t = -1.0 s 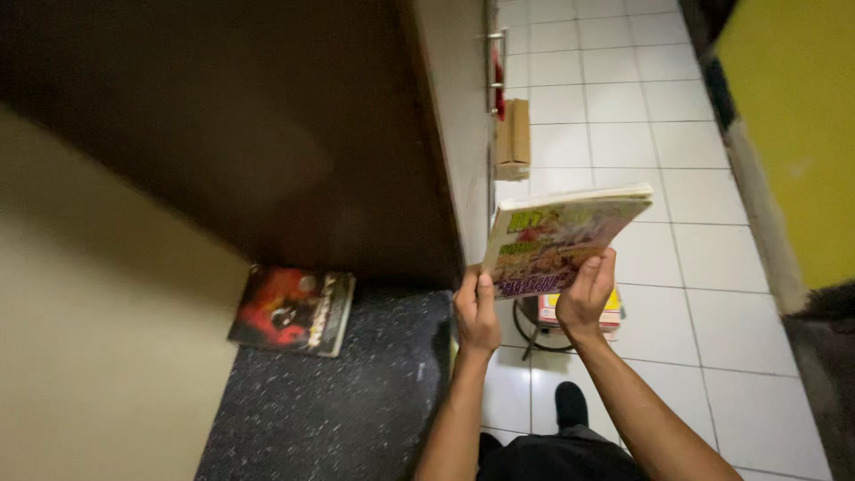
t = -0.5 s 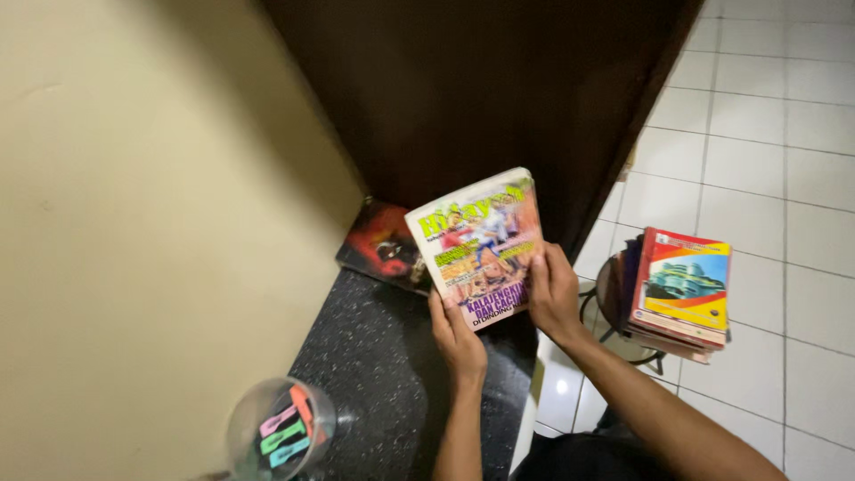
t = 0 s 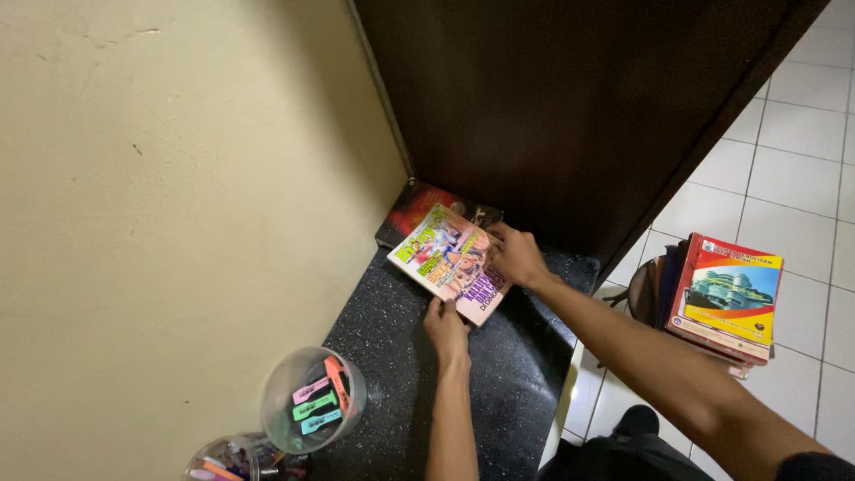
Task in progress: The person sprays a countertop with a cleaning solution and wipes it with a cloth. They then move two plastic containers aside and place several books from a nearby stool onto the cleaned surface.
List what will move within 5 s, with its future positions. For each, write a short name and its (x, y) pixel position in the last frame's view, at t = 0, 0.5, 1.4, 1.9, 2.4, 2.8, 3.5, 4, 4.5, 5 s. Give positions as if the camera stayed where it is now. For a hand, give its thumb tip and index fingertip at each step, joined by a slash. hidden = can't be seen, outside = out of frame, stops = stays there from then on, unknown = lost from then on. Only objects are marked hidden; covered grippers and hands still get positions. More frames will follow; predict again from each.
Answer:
pink magazine with green and purple lettering: (452, 262) (442, 243) (431, 240) (430, 235) (431, 236) (432, 236) (429, 236) (436, 257) stops
left hand: (451, 299)/(452, 287) (445, 282)/(424, 270) (427, 276)/(402, 263) (424, 269)/(406, 262) (421, 267)/(405, 256) (419, 266)/(405, 254) (419, 271)/(408, 262) (439, 283)/(431, 266) (582, 292)/(587, 282) (703, 315)/(704, 306)
right hand: (492, 247)/(490, 227) (465, 273)/(463, 250) (456, 266)/(447, 243) (450, 292)/(443, 256) (454, 298)/(450, 256) (458, 280)/(472, 251) (467, 270)/(473, 260) (492, 271)/(494, 248) (610, 291)/(605, 266) (728, 324)/(721, 308)

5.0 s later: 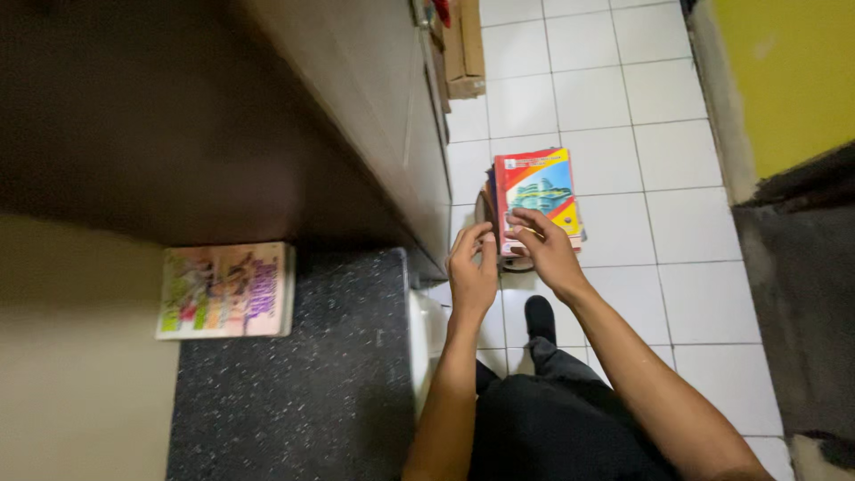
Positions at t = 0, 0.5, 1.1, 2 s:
red and yellow book with building picture: (540, 195) (540, 196) (540, 198) (576, 173)
left hand: (489, 235)/(489, 224) (530, 230)/(512, 222) (533, 226)/(506, 225) (532, 215)/(537, 198)
right hand: (519, 228)/(513, 212) (563, 237)/(574, 222) (567, 236)/(567, 230) (604, 191)/(588, 202)

